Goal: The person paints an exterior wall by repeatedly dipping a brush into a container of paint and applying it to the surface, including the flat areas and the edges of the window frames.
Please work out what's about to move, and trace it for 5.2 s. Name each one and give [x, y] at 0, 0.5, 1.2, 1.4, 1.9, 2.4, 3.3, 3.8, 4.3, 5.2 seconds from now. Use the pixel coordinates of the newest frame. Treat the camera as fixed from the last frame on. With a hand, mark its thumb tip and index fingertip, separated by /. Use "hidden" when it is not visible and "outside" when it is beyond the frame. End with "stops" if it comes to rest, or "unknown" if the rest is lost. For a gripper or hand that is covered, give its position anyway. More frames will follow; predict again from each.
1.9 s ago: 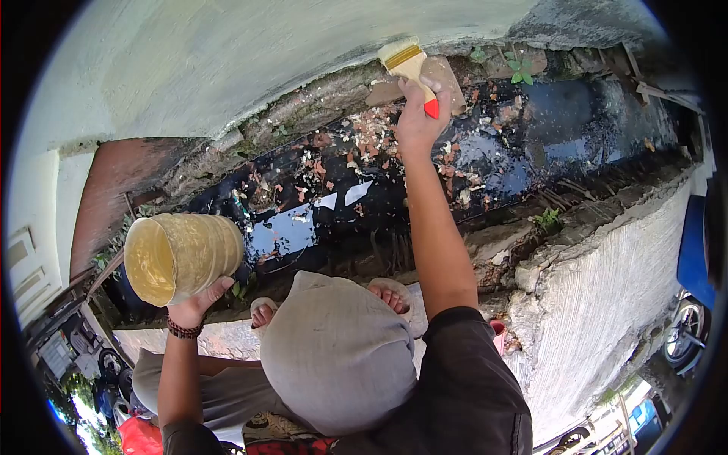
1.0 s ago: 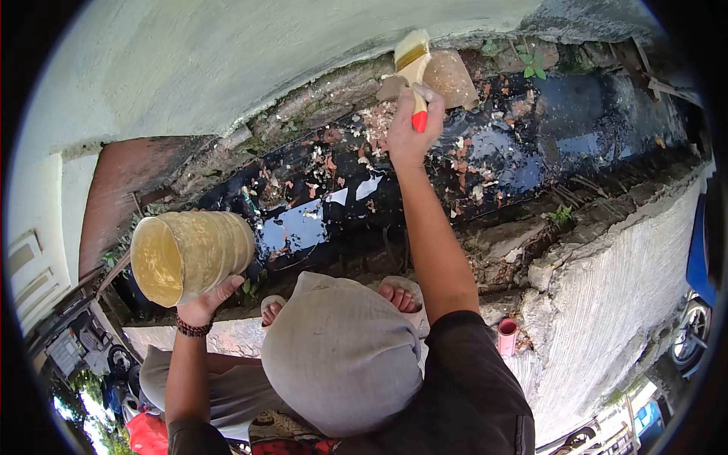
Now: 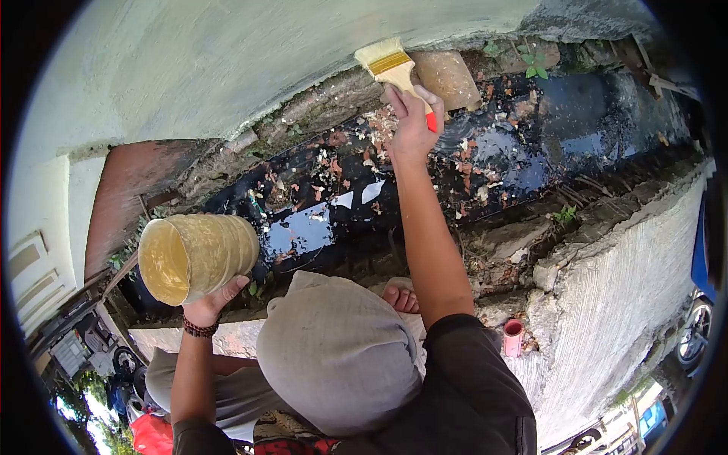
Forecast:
wide paintbrush with red-tipped wooden handle: [396, 75] [433, 64] [436, 73] [385, 90] [397, 86] [394, 75] [325, 104] [361, 93] [428, 93] [384, 95]
cream plastic paint container: [198, 258] [198, 257] [198, 257] [197, 257] [193, 263] [190, 266] [191, 261] [187, 266] [180, 268] [172, 275]
right hand: [410, 90]/[420, 86] [427, 86]/[438, 81] [430, 93]/[441, 89] [399, 106]/[408, 100] [398, 104]/[408, 101] [408, 91]/[416, 90] [322, 127]/[330, 127] [354, 113]/[359, 113] [419, 109]/[421, 110] [406, 100]/[412, 100]

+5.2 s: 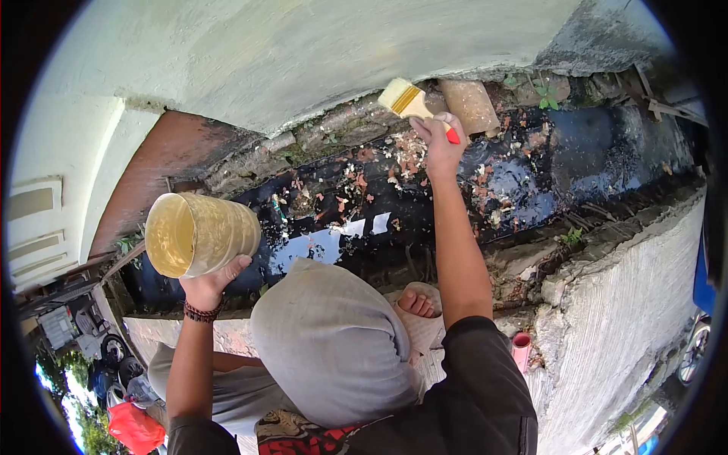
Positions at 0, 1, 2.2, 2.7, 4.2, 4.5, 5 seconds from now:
wide paintbrush with red-tipped wooden handle: [417, 109] [311, 156] [186, 173] [176, 169] [76, 231] [97, 213] [184, 94]
cream plastic paint container: [201, 234] [181, 235] [224, 171] [218, 176] [121, 192] [149, 180] [193, 150]
left hand: [245, 261]/[215, 224] [225, 263]/[193, 227] [240, 205]/[206, 158] [233, 205]/[190, 160] [145, 189]/[85, 186] [171, 191]/[116, 169] [217, 188]/[179, 134]
right hand: [435, 115]/[440, 116] [322, 179]/[321, 174] [136, 85]/[153, 98] [141, 140]/[168, 135] [70, 240]/[80, 218] [79, 213]/[96, 195] [162, 56]/[185, 60]

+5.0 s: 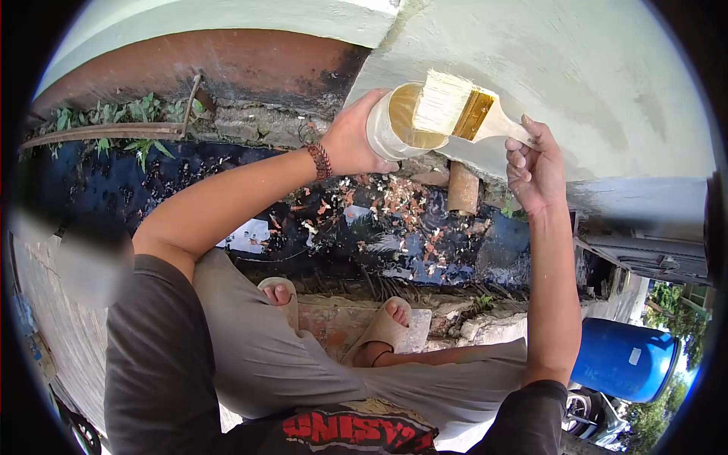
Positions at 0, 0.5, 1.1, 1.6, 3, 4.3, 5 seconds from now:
wide paintbrush with red-tipped wooden handle: [483, 118] [451, 180] [438, 182] [436, 185] [427, 172] [410, 163] [369, 155]
cream plastic paint container: [405, 123] [385, 145] [335, 142] [344, 137] [336, 141] [335, 136] [330, 126]
left hand: [397, 166]/[397, 95] [382, 177]/[379, 126] [340, 180]/[340, 134] [346, 176]/[345, 127] [340, 182]/[347, 148] [340, 179]/[347, 144] [339, 173]/[344, 137]
right hand: [528, 118]/[520, 127] [468, 194]/[453, 190] [454, 208]/[447, 196] [433, 211]/[430, 202] [413, 183]/[410, 181] [394, 172]/[391, 167] [356, 169]/[355, 161]

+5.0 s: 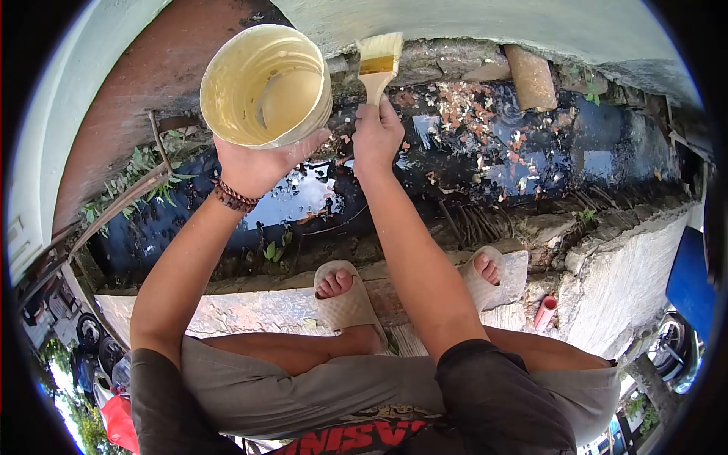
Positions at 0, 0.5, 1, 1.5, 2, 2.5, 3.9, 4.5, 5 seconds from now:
wide paintbrush with red-tipped wooden handle: [377, 80] [416, 71] [355, 74] [348, 87] [390, 70] [301, 170] [595, 76] [594, 82] [570, 61]
cream plastic paint container: [266, 89] [254, 105] [241, 115] [222, 126] [211, 151] [179, 105] [396, 147] [384, 154] [372, 155]
left hand: [319, 139]/[295, 90] [310, 153]/[280, 101] [300, 158]/[265, 105] [282, 166]/[242, 113] [267, 183]/[226, 132] [261, 141]/[196, 81] [466, 209]/[367, 125] [450, 205]/[375, 133] [442, 204]/[359, 128]
right hand: [366, 106]/[361, 96] [393, 86]/[391, 85] [344, 102]/[344, 99] [342, 116]/[336, 112] [371, 101]/[382, 88] [315, 181]/[322, 193] [592, 83]/[587, 80] [587, 87]/[584, 83] [568, 77]/[569, 72]

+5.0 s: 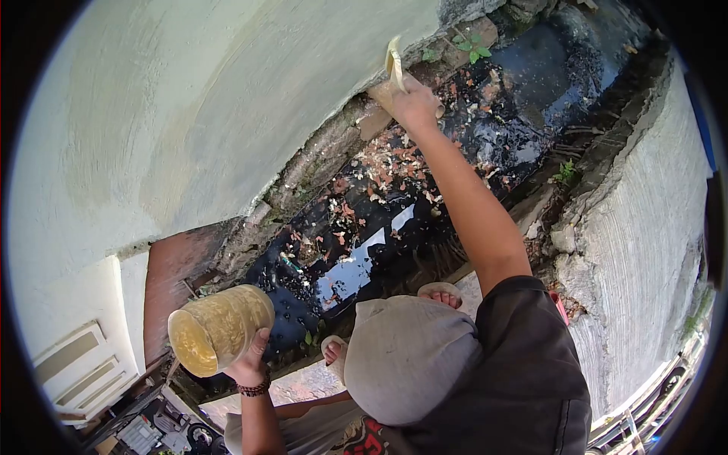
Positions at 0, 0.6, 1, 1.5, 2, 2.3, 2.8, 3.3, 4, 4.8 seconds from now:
wide paintbrush with red-tipped wooden handle: [395, 68] [404, 80] [377, 84] [363, 103] [334, 129] [337, 130] [310, 135] [303, 156] [306, 125] [251, 236]
cream plastic paint container: [221, 329] [223, 330] [227, 326] [229, 324] [227, 320] [227, 329] [225, 330] [223, 335] [220, 337] [175, 340]
left hand: [264, 330]/[223, 312] [266, 332]/[229, 314] [269, 330]/[234, 311] [272, 328]/[236, 308] [269, 323]/[235, 302] [269, 331]/[232, 311] [267, 333]/[232, 312] [265, 335]/[228, 317] [261, 340]/[226, 320] [215, 343]/[177, 322]
right hand: [403, 88]/[407, 76] [397, 97]/[396, 93] [371, 102]/[369, 102] [354, 117]/[351, 113] [328, 150]/[330, 151] [327, 148]/[329, 148] [301, 154]/[307, 153] [290, 168]/[296, 169] [303, 147]/[305, 152] [269, 252]/[255, 226]

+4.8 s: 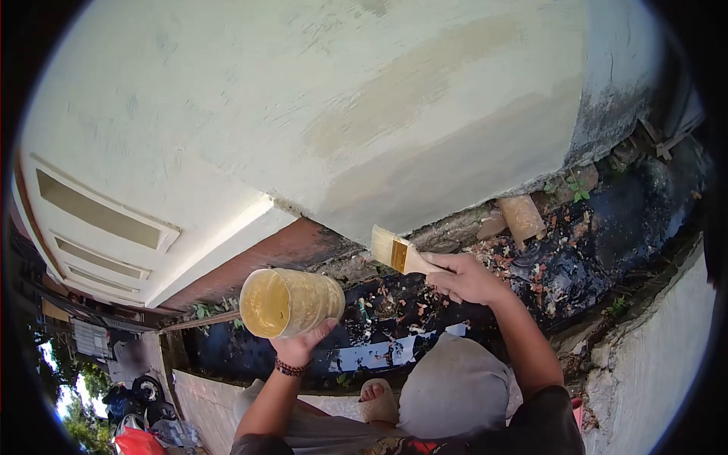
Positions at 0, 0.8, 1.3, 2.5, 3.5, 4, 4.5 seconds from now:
wide paintbrush with red-tipped wooden handle: [416, 262] [102, 303] [184, 238] [206, 217] [202, 201] [200, 200] [182, 200]
cream plastic paint container: [291, 303] [175, 310] [182, 306] [240, 285] [239, 289] [248, 284] [246, 288]
left hand: [335, 325]/[302, 291] [192, 309]/[171, 302] [209, 311]/[177, 298] [271, 301]/[231, 275] [273, 302]/[232, 276] [276, 292]/[239, 271] [271, 296]/[236, 272]
right hand: [428, 278]/[420, 257] [147, 402]/[123, 303] [177, 221]/[185, 213] [197, 193]/[211, 198] [198, 176]/[203, 180] [191, 183]/[202, 177] [176, 191]/[187, 176]

